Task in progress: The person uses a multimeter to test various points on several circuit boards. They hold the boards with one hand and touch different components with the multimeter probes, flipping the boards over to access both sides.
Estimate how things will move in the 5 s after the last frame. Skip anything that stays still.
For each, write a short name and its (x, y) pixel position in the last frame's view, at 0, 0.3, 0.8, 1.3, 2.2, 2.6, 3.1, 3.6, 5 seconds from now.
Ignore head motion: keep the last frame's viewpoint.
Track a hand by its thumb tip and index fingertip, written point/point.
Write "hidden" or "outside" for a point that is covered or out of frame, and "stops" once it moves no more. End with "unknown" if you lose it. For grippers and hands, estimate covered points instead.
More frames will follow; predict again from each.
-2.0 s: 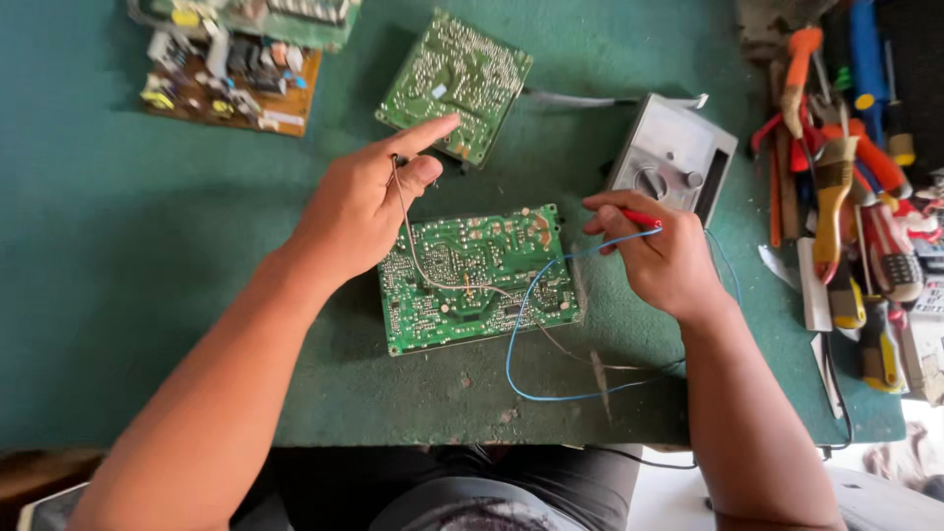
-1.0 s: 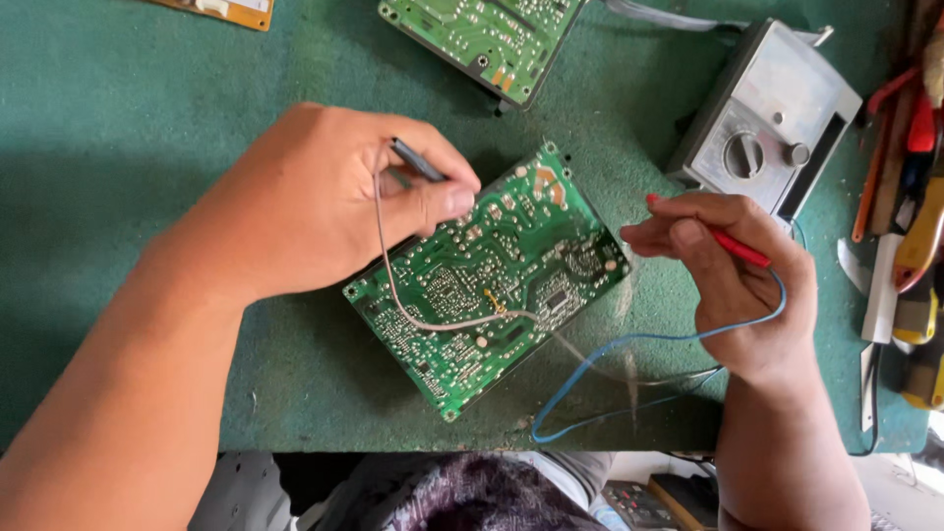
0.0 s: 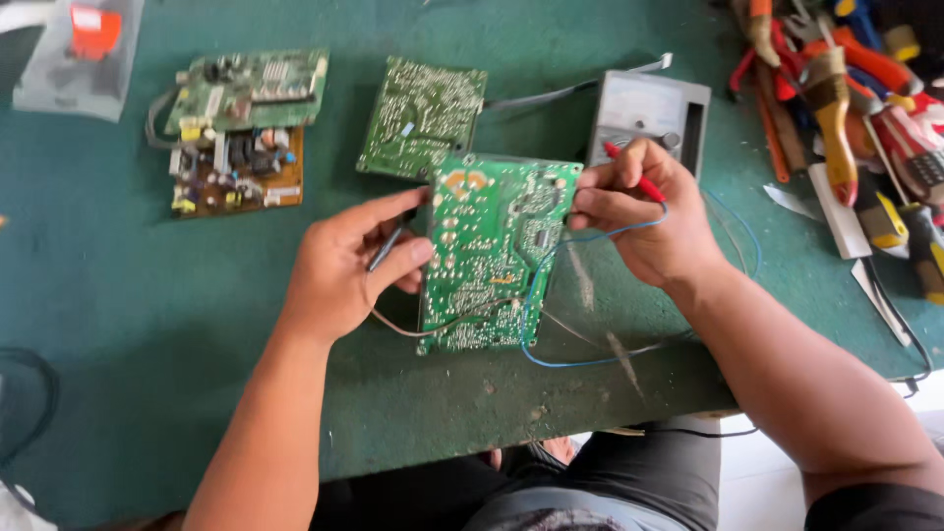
large green and brown power supply circuit board: (493, 254) (493, 254) (496, 253) (470, 255) (469, 259) (471, 259) (478, 256) stops
black multimeter probe with grey lead: (388, 243) (374, 233) (374, 245) (351, 243) (327, 252) (328, 252) (346, 243) stops
red multimeter probe with blue lead: (637, 176) (635, 177) (623, 182) (572, 221) (582, 223) stops
left hand: (426, 250)/(418, 199) (412, 231)/(410, 195) (418, 244)/(410, 206) (398, 237)/(392, 201) (374, 249)/(362, 205) (373, 250)/(363, 206) (392, 238)/(384, 196) (394, 236)/(388, 197) (404, 239)/(395, 199)
right hand: (582, 198)/(628, 183) (574, 199)/(623, 186) (565, 207)/(604, 192) (532, 236)/(533, 217) (541, 244)/(542, 223) (545, 245)/(545, 225) (546, 241)/(548, 228) (545, 239)/(547, 227) (550, 237)/(554, 223)

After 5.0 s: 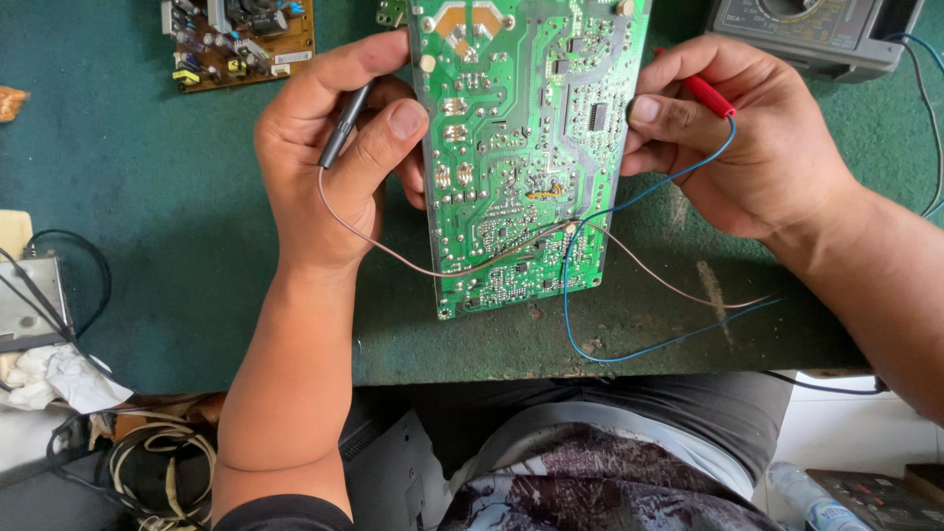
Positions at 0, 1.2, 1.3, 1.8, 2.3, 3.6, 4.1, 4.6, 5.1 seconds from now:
red multimeter probe with blue lead: (705, 94) (701, 99) (700, 98) (699, 99) (697, 100) (688, 104) (691, 103) stops
right hand: (640, 114)/(648, 90) (634, 116)/(642, 93) (634, 113)/(642, 93) (632, 113)/(636, 100) (628, 118)/(634, 101) (625, 122)/(630, 109) (626, 123)/(632, 107) stops

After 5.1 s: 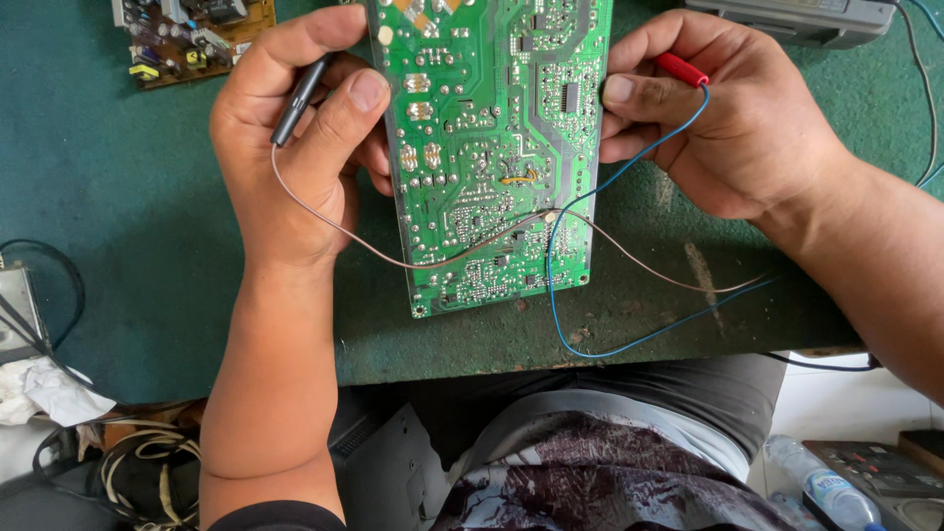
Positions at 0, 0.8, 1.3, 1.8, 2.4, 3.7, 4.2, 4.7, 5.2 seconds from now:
large green and brown power supply circuit board: (493, 136) (493, 134) (494, 134) (497, 134) (496, 134) (513, 93) (556, 85) (548, 111) outside
black multimeter probe with grey lead: (298, 103) (301, 104) (301, 104) (302, 111) (314, 75) (330, 131) (382, 205) (422, 226) (330, 141)
red multimeter probe with blue lead: (680, 69) (681, 67) (681, 66) (683, 65) (683, 64) (743, 20) (812, 9) outside (762, 20)
left hand: (372, 82)/(355, 31) (373, 85)/(357, 30) (373, 85)/(358, 32) (375, 89)/(360, 31) (260, 61)/(363, 32) (388, 137)/(376, 67) (452, 212)/(453, 186) (447, 230)/(481, 252) (351, 140)/(410, 128)
right hand: (609, 91)/(611, 74) (610, 89)/(612, 71) (610, 85)/(612, 71) (613, 86)/(615, 71) (611, 85)/(613, 71) (662, 39)/(660, 22) outside outside (655, 49)/outside

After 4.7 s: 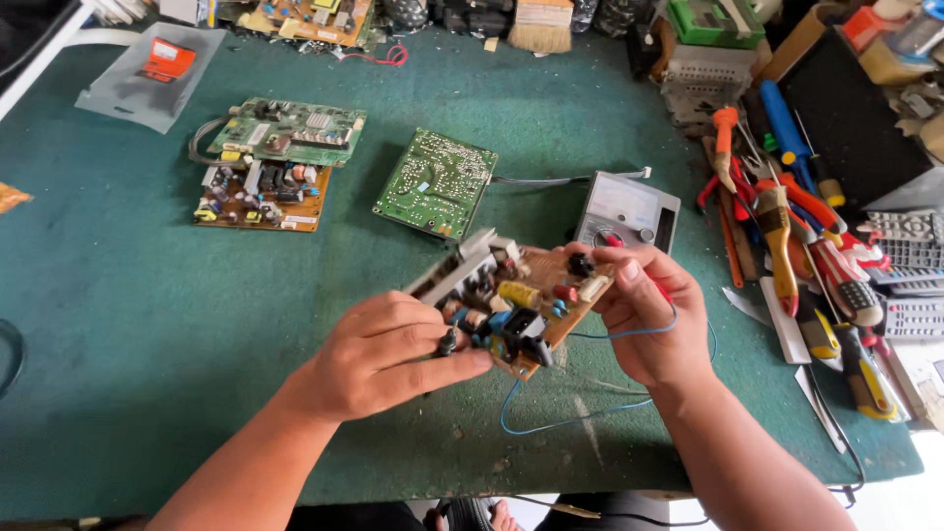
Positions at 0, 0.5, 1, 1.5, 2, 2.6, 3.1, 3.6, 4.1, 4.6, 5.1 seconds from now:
large green and brown power supply circuit board: (509, 302) (453, 240) (450, 243) (443, 244) (436, 254) (435, 255) (429, 253) (427, 248) (439, 249) (448, 252) (458, 263)
black multimeter probe with grey lead: (447, 344) (402, 294) (335, 270) (320, 251) (293, 218) (279, 251) (273, 263) (268, 259) (282, 260) (287, 260) (296, 273)
red multimeter probe with blue lead: (653, 286) (606, 284) (603, 281) (606, 282) (593, 285) (588, 285) (594, 290) (600, 291) (589, 280) (580, 272) (575, 275)
left hand: (459, 348)/(477, 361) (415, 296)/(445, 296) (398, 272)/(377, 247) (409, 303)/(307, 165) (386, 283)/(327, 196) (376, 301)/(318, 239) (378, 308)/(312, 246) (373, 309)/(308, 245) (382, 302)/(327, 245) (385, 309)/(327, 247) (391, 327)/(337, 263)
right hand: (624, 264)/(602, 256) (558, 286)/(563, 257) (553, 295)/(562, 263) (550, 295)/(564, 266) (543, 310)/(554, 264) (534, 314)/(554, 278) (539, 318)/(561, 289) (539, 312)/(564, 292) (536, 303)/(556, 261) (537, 304)/(546, 277) (531, 312)/(542, 282)

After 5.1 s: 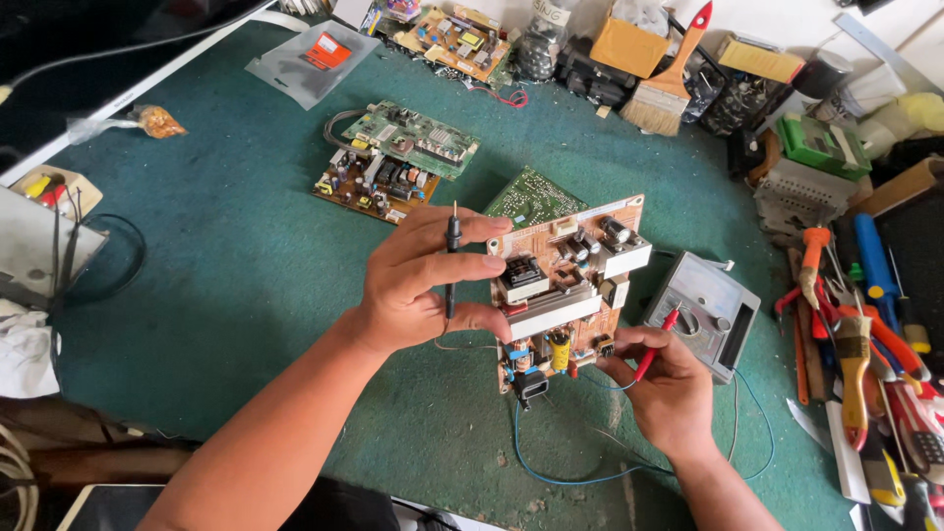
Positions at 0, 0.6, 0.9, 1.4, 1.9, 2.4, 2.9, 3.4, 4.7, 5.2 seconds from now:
large green and brown power supply circuit board: (563, 298) (558, 296) (563, 289) (553, 281) (550, 280) (549, 276) (546, 276) (556, 273) (539, 278) (539, 280)
black multimeter probe with grey lead: (451, 263) (453, 264) (455, 259) (474, 246) (474, 245) (459, 299) (457, 299) (471, 295) (450, 288) (451, 302)
red multimeter probe with blue lead: (656, 344) (653, 343) (663, 340) (664, 338) (664, 338) (673, 337) (672, 339) (681, 330) (658, 342) (656, 342)
left hand: (512, 336)/(495, 265) (514, 336)/(498, 266) (518, 316)/(506, 261) (494, 299)/(519, 240) (493, 296)/(517, 240) (495, 298)/(526, 243) (494, 300)/(527, 240) (508, 307)/(508, 209) (498, 289)/(474, 223) (494, 283)/(503, 221)
right hand: (601, 366)/(620, 340) (597, 365)/(615, 340) (604, 357)/(626, 336) (609, 355)/(630, 334) (604, 353)/(624, 331) (615, 347)/(634, 324) (614, 347)/(632, 325) (623, 345)/(642, 319) (611, 373)/(627, 332) (612, 374)/(624, 331)

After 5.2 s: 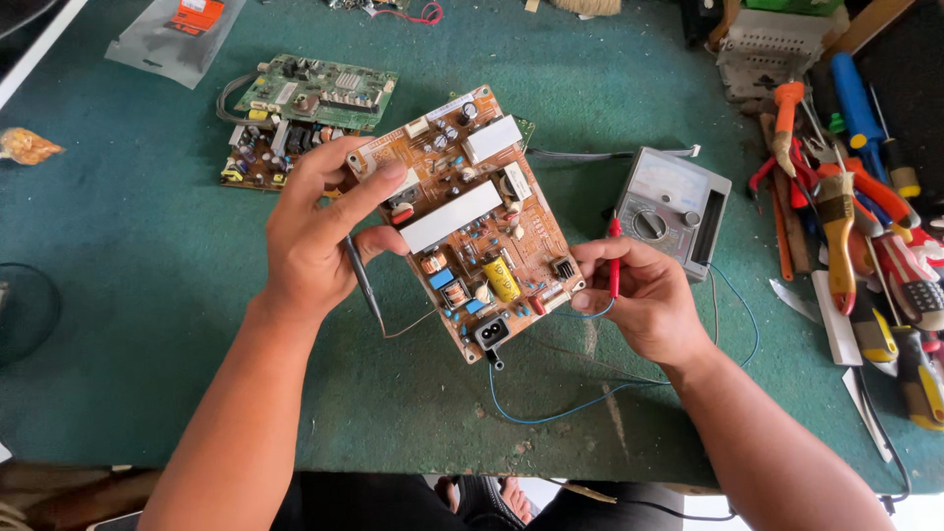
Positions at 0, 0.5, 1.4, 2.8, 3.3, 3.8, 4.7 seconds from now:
black multimeter probe with grey lead: (361, 277) (361, 279) (366, 288) (360, 283) (354, 284) (348, 288) (345, 295)
left hand: (408, 242)/(395, 170) (410, 242)/(391, 158) (417, 235)/(385, 164) (408, 231)/(378, 159) (412, 232)/(377, 169) (413, 250)/(381, 183) (412, 260)/(381, 189)

